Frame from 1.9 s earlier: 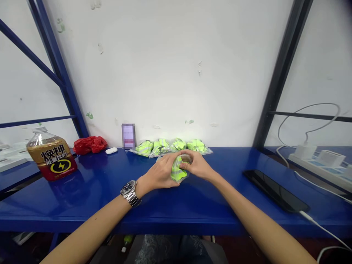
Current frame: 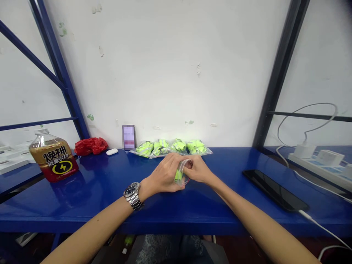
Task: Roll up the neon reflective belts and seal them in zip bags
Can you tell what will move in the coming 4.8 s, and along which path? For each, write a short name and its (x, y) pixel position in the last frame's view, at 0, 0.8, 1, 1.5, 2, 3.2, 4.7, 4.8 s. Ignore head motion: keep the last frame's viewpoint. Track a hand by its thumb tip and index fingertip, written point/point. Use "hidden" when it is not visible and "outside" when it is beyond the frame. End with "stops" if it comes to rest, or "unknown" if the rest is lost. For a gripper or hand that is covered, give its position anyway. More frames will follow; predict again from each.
zip bag with rolled neon belt: (177, 173) (179, 171) (176, 154) (172, 157) (174, 160) (180, 162) (180, 160) (180, 159)
left hand: (184, 179)/(190, 162) (182, 179)/(189, 154) (171, 163)/(181, 157) (170, 155)/(170, 153) (166, 146)/(164, 146) (167, 143)/(165, 144) (163, 146)/(165, 146) (161, 148)/(164, 147)
right hand: (180, 167)/(188, 170) (180, 163)/(189, 167) (184, 153)/(188, 158) (195, 152)/(189, 156) (188, 152)/(190, 153) (193, 142)/(193, 144) (197, 144)/(196, 147) (197, 145)/(195, 147)

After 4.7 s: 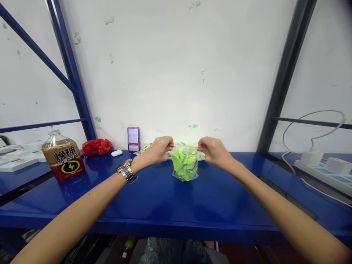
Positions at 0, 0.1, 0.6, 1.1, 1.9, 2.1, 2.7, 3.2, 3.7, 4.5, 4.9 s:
left hand: (168, 149)/(170, 149) (167, 151)/(170, 150) (176, 148)/(177, 149) (167, 151)/(173, 152) (175, 150)/(175, 153) (170, 151)/(175, 154) (177, 151)/(178, 153) (177, 151)/(177, 155) (180, 151)/(180, 153) (181, 151)/(181, 155) (168, 153)/(177, 154)
right hand: (201, 148)/(200, 151) (202, 149)/(200, 151) (201, 148)/(200, 151) (200, 148)/(200, 150) (193, 149)/(193, 150) (195, 149)/(195, 151) (194, 151)/(193, 152) (193, 149)/(194, 153) (191, 150)/(192, 153) (188, 151)/(189, 153) (194, 151)/(195, 154)

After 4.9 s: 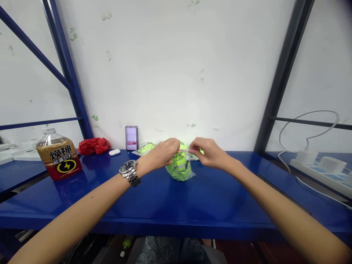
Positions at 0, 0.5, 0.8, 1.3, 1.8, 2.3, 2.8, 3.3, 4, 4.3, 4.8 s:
left hand: (166, 152)/(175, 153) (184, 151)/(182, 153) (180, 152)/(181, 156) (185, 153)/(182, 155) (184, 152)/(183, 156) (184, 151)/(182, 153) (182, 150)/(181, 154) (179, 152)/(181, 155) (178, 153)/(185, 152) (179, 150)/(183, 151) (174, 153)/(182, 151)

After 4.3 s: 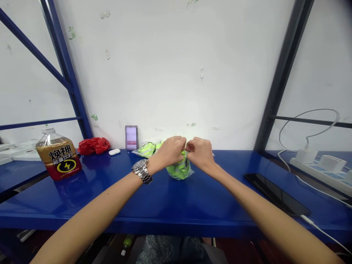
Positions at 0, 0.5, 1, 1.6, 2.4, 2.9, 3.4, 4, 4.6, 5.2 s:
zip bag with rolled neon belt: (179, 165) (181, 164) (182, 163) (183, 163) (217, 136) (215, 150) stops
clear zip bag: hidden hidden hidden hidden (197, 151) (197, 151) (197, 151) (196, 152) (187, 162) (186, 162)
neon reflective belt with black buckle: hidden hidden hidden hidden (197, 149) (197, 149) (197, 149) (195, 151) (188, 159) (186, 159)
left hand: (179, 149)/(182, 150) (174, 152)/(182, 150) (168, 151)/(176, 150) (168, 149)/(171, 151) (162, 155)/(160, 156) (159, 161)/(159, 162) (168, 169)/(167, 171) (171, 172)/(170, 174) (180, 167)/(178, 173) (175, 169)/(172, 173)
right hand: (191, 150)/(189, 152) (190, 149)/(188, 152) (192, 150)/(189, 152) (192, 148)/(191, 151) (222, 143)/(223, 133) (207, 157)/(204, 144) (199, 160)/(198, 154) (201, 158)/(200, 158) (179, 170)/(183, 174) (180, 168)/(181, 171)

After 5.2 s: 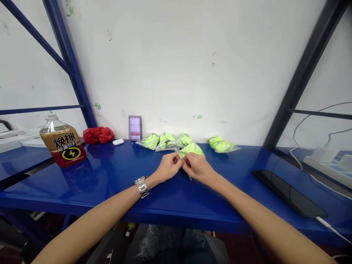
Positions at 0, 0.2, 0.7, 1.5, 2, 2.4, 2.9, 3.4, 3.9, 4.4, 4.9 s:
clear zip bag: (192, 155) (189, 154) (188, 155) (191, 161) (194, 159) (192, 154) (189, 152) (192, 152) (197, 152) (202, 143) (207, 145)
neon reflective belt with black buckle: (192, 152) (190, 153) (188, 155) (190, 161) (183, 178) (168, 170) (158, 168) (169, 166) (161, 167) (168, 160) (172, 150)
left hand: (180, 162)/(177, 165) (174, 160)/(170, 163) (178, 159)/(177, 160) (182, 169)/(179, 170) (164, 196)/(161, 197) (140, 177)/(134, 179) (130, 166)/(127, 171) (171, 172)/(167, 168) (152, 168)/(148, 164) (159, 163)/(158, 157) (161, 124)/(159, 126)
right hand: (186, 161)/(186, 164) (197, 152)/(197, 155) (200, 148)/(199, 154) (202, 147)/(203, 151) (206, 146)/(207, 150) (206, 146)/(207, 149) (202, 143)/(202, 145) (204, 146)/(201, 143) (199, 148)/(202, 141) (211, 150)/(202, 146) (175, 156)/(177, 131)

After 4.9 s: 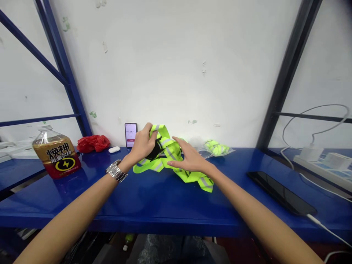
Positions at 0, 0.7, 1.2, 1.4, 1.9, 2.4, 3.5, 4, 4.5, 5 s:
neon reflective belt with black buckle: (168, 155) (171, 153) (181, 140) (186, 136) (195, 129) (175, 148) (168, 152) stops
left hand: (157, 131)/(155, 133) (158, 125)/(153, 129) (173, 141)/(179, 127) (204, 153)/(201, 136) unknown
right hand: (171, 162)/(173, 137) (171, 130)/(175, 138) (169, 107)/(176, 112) (166, 87)/(174, 93) (204, 73)/(204, 71) (185, 136)/(188, 142) (182, 168)/(179, 165) (184, 174)/(180, 157) (184, 174)/(178, 160) (184, 174)/(178, 160)

